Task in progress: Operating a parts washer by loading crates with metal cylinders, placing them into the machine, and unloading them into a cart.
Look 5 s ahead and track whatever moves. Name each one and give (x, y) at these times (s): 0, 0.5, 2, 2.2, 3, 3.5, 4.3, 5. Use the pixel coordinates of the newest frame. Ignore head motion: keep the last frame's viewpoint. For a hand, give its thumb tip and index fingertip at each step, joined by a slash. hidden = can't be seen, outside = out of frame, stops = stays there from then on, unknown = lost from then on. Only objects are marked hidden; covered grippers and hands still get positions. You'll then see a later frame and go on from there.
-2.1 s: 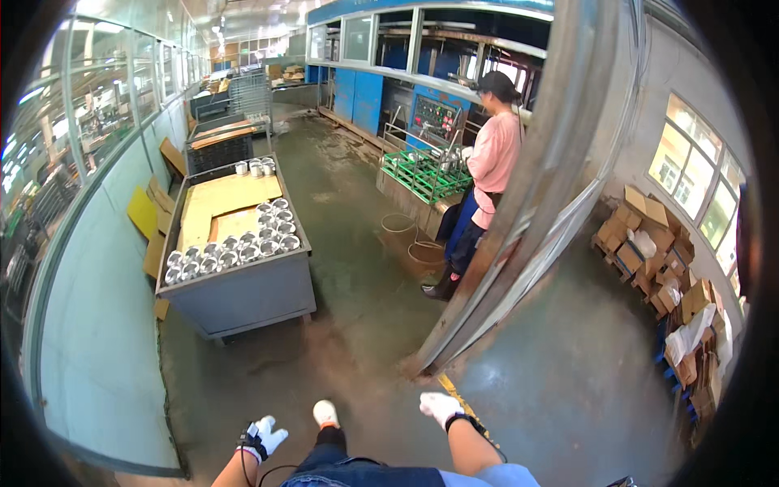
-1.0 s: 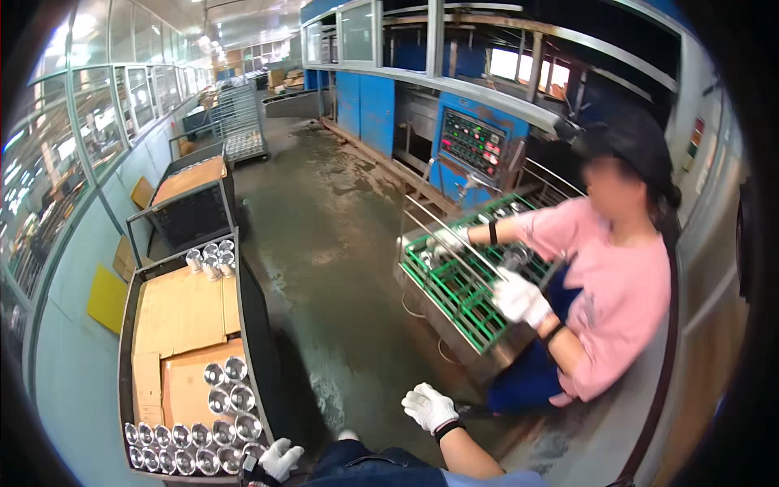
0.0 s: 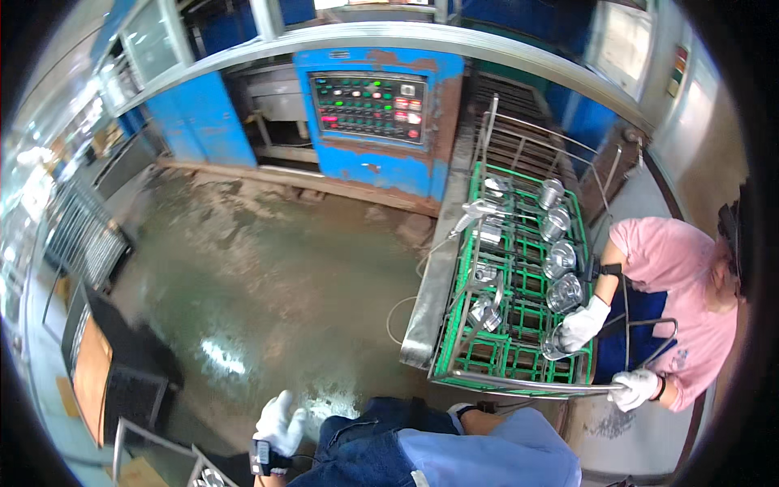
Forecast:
metal air blow gun with hose: (477, 212) (477, 212) (478, 46) (431, 8) (421, 20) hidden hidden hidden
silver metal piston: (486, 314) (486, 314) (486, 314) (486, 314) (486, 314) (486, 314) (472, 294) (483, 310)
silver metal piston: (484, 274) (484, 274) (484, 274) (484, 274) (484, 274) (484, 274) (482, 270) (509, 273)
left hand: (303, 416)/(288, 400) (279, 288)/(277, 278) (382, 154)/(386, 153) (368, 147)/(372, 144) (397, 133)/(393, 131) (496, 203)/(511, 205) (466, 248)/(487, 270) (528, 257)/(527, 264)
right hand: (440, 417)/(447, 417) (395, 406)/(401, 401) (477, 56)/(482, 41) (439, 16)/(432, 1) (445, 76)/(454, 65) (488, 266)/(486, 276) (468, 277)/(470, 285) (507, 288)/(510, 296)

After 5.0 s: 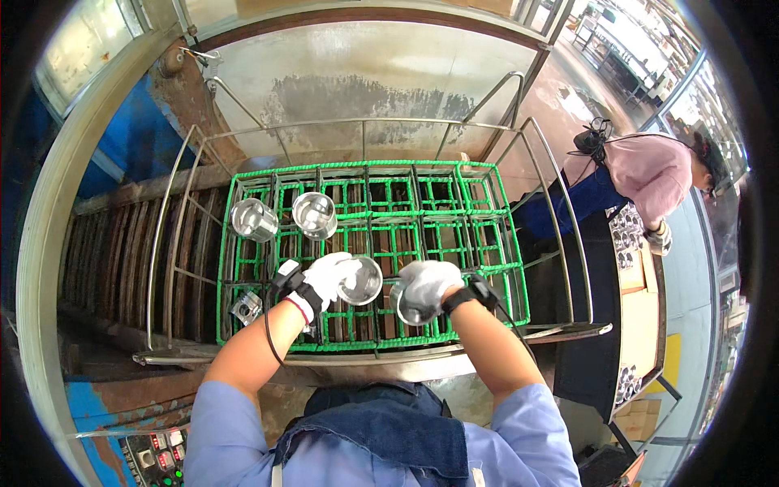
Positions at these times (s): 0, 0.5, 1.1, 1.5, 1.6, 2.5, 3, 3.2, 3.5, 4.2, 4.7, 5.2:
silver metal piston: (413, 303) (428, 248) (435, 248) (439, 245) (439, 245) (436, 247) (434, 244) (460, 279) (590, 431) (574, 474) (634, 414) (625, 355)
silver metal piston: (358, 279) (379, 263) (391, 272) (399, 273) (399, 273) (393, 271) (387, 258) (392, 344) (553, 464) (551, 470) (617, 412) (610, 358)
silver metal piston: hidden hidden (285, 330) (296, 314) (296, 295) (294, 285) (288, 275) (293, 253) (304, 209) (622, 384) (635, 340) (620, 334)
silver metal piston: (247, 307) (247, 307) (247, 307) (247, 307) (247, 304) (246, 279) (247, 267) (248, 250) (252, 216) (648, 363) (653, 315) (634, 320)
left hand: (356, 261)/(357, 260) (359, 268)/(362, 266) (299, 360)/(325, 307) (305, 296)/(299, 291) (301, 280)/(296, 280) (261, 257)/(252, 290) (282, 265)/(275, 257) (277, 241)/(282, 239) (265, 198)/(277, 196) (621, 370)/(634, 359) (636, 337)/(636, 335) (626, 335)/(622, 333)
right hand: (407, 288)/(407, 278) (388, 262)/(407, 233) (400, 262)/(408, 260) (407, 264)/(414, 257) (407, 264)/(414, 257) (405, 261)/(410, 258) (396, 258)/(406, 253) (430, 329)/(427, 299) (571, 472)/(574, 435) (561, 473)/(566, 468) (624, 413)/(626, 412) (617, 352)/(618, 350)

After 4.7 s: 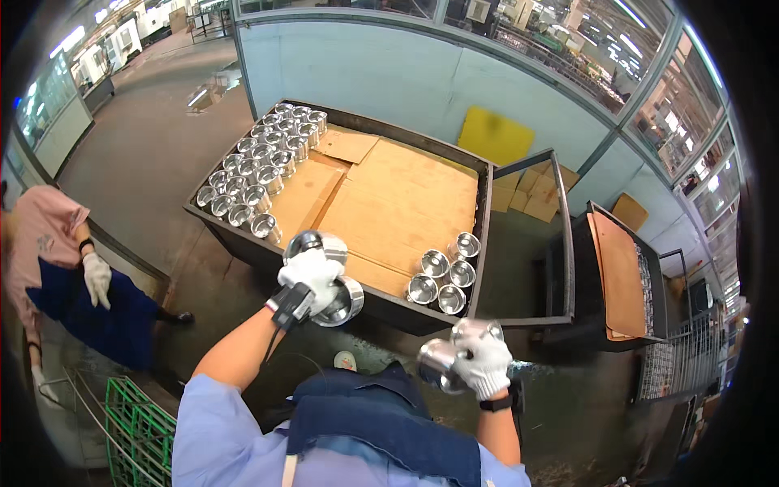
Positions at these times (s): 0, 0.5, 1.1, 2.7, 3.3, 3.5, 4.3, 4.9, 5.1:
silver metal piston: (476, 337) (404, 253) (399, 264) hidden hidden hidden hidden hidden hidden
silver metal piston: (443, 364) (391, 282) hidden hidden hidden hidden hidden hidden hidden
silver metal piston: (337, 301) (355, 267) hidden hidden hidden hidden hidden hidden hidden
silver metal piston: (313, 252) (354, 229) (365, 249) hidden hidden hidden hidden hidden hidden
left hand: (337, 292)/(337, 287) (366, 254)/(363, 255) (372, 271)/(373, 263) outside outside unknown
right hand: (456, 353)/(459, 349) (387, 270)/(391, 261) (381, 282)/(384, 277) outside unknown

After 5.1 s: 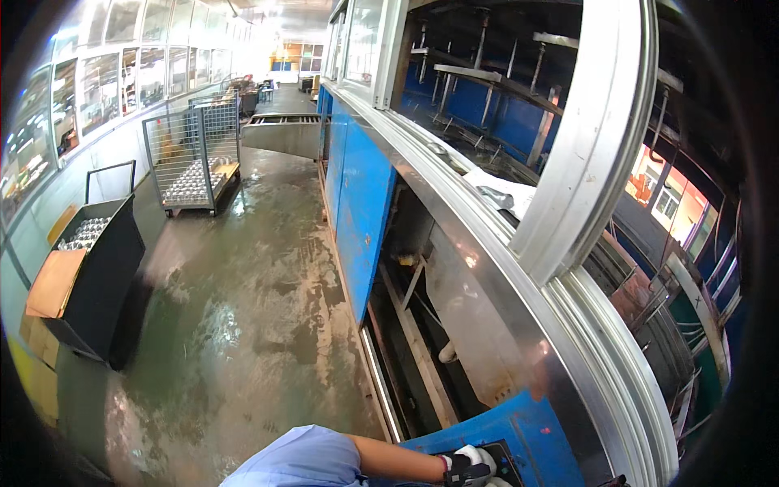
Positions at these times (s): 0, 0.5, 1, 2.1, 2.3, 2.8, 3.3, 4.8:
left hand: (483, 481)/(487, 471) (488, 481)/(486, 474) (481, 481)/(475, 476) (475, 471)/(464, 464) (474, 469)/(463, 464) (466, 480)/(453, 477) (466, 479)/(455, 476) (489, 467)/(474, 465)
right hand: outside/(486, 480) outside/(488, 486) outside outside/(489, 484) outside/(489, 483) outside/(479, 483) outside/(479, 481) (481, 473)/(491, 468)

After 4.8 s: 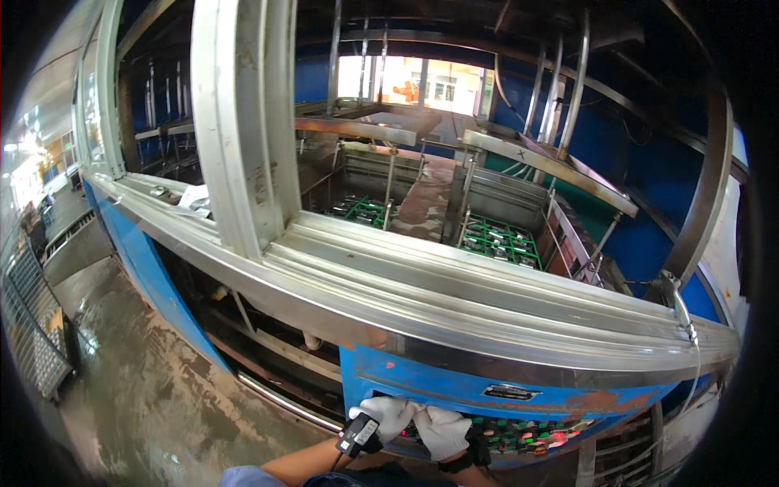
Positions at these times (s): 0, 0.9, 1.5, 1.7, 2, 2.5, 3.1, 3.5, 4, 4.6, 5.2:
left hand: (413, 406)/(402, 412) (427, 400)/(418, 400) (421, 399)/(411, 404) (418, 400)/(409, 404) (419, 399)/(409, 403) (419, 398)/(417, 400) (416, 403)/(396, 412) (406, 409)/(400, 408) (412, 405)/(410, 404) (423, 399)/(415, 399) (414, 404)/(416, 400)
right hand: (414, 413)/(418, 403) (621, 284)/(619, 283) (609, 289)/(610, 277) (609, 288)/(610, 275) (618, 284)/(617, 281) stops

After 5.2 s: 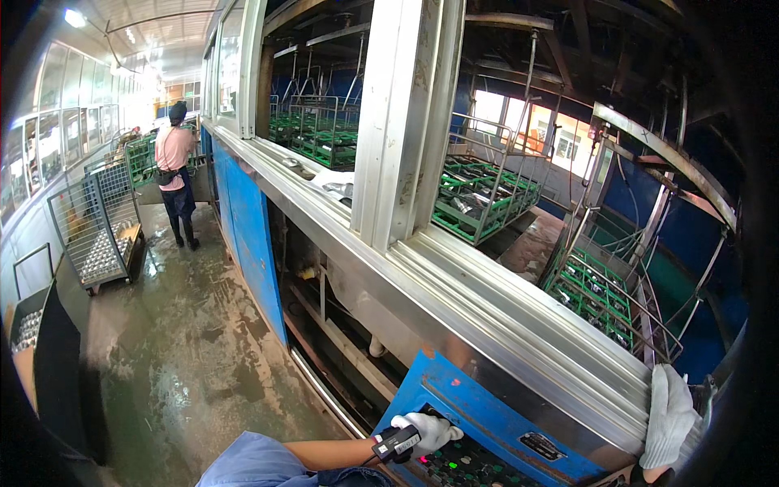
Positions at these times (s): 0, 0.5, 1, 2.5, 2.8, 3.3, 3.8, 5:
left hand: (448, 434)/(450, 431) (450, 431)/(448, 429) (447, 431)/(430, 437) (446, 437)/(447, 454) (443, 439)/(447, 447) (442, 435)/(451, 445) (446, 431)/(449, 453) (440, 441)/(446, 448)

